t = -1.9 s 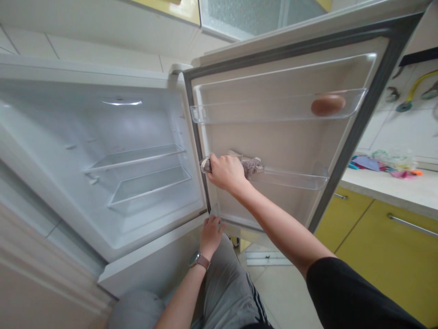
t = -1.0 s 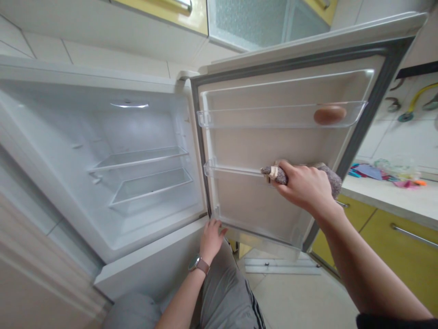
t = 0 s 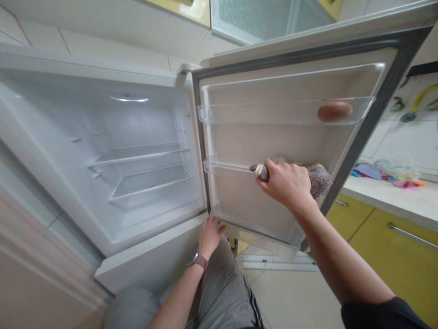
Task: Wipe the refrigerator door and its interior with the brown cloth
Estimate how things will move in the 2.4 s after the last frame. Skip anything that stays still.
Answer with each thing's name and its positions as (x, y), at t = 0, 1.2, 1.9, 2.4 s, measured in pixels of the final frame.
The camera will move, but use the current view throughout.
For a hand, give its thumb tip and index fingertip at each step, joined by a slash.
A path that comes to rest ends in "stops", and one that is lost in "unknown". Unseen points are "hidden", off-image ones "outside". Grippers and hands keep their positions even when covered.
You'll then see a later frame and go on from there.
brown cloth: (296, 175) (229, 170) (229, 170) (232, 172)
white refrigerator door: (285, 146) (285, 146) (285, 151) (289, 154)
left hand: (223, 225)/(222, 225) (218, 227)/(219, 226) (200, 191)/(190, 170) (209, 178)/(223, 168)
right hand: (261, 174)/(269, 172) (289, 173)/(290, 172) (305, 189)/(321, 211) (297, 195)/(313, 216)

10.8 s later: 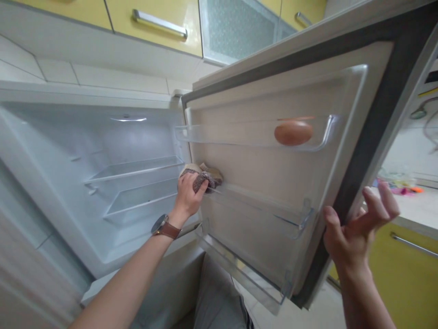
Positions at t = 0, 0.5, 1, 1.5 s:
brown cloth: (203, 176) (248, 201) (315, 223) (293, 223)
white refrigerator door: (264, 169) (264, 166) (270, 170) (274, 172)
left hand: (207, 179)/(204, 184) (280, 222)/(262, 205) (353, 260)/(334, 223) (307, 256)/(323, 259)
right hand: (322, 208)/(357, 188) (337, 210)/(356, 185) (339, 210)/(364, 190) (358, 219)/(364, 190)

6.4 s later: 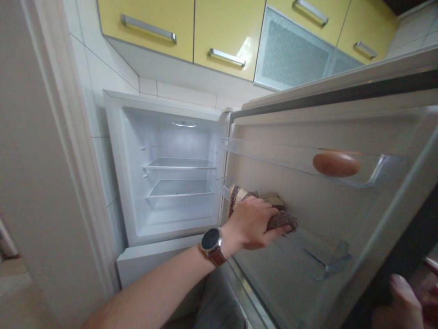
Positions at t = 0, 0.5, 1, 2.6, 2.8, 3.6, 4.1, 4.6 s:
brown cloth: (266, 208) (232, 185) (236, 186) (237, 136) (260, 144) (241, 140) (239, 142) (271, 145)
left hand: (293, 227)/(280, 229) (244, 190)/(239, 195) (255, 192)/(245, 194) (262, 128)/(249, 142) (302, 127)/(277, 146) (260, 128)/(247, 140) (257, 129)/(245, 145) (326, 132)/(290, 150)

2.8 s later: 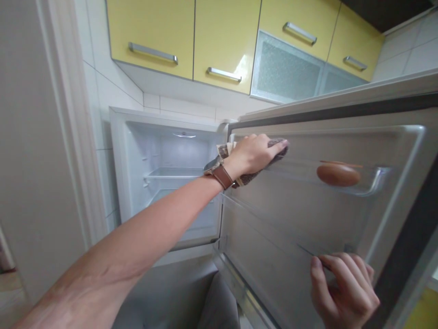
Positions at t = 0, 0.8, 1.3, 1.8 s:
brown cloth: (255, 155) (237, 151) (236, 153) (265, 157)
left hand: (293, 140)/(271, 158) (255, 140)/(243, 151) (252, 141)/(241, 156) (314, 145)/(284, 161)

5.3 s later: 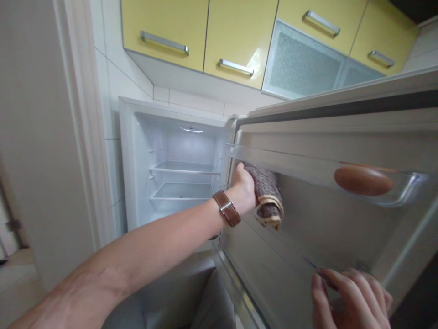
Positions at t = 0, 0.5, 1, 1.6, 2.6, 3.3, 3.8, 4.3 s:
brown cloth: (265, 192) (349, 241) (238, 177) (361, 152) (274, 156) (230, 154) (215, 150) (227, 135)
left hand: (244, 163)/(259, 162) (278, 181)/(299, 182) (219, 147)/(227, 147) outside (301, 157)/(303, 149) (248, 142)/(244, 146) (199, 124)/(206, 135) (234, 109)/(235, 123)

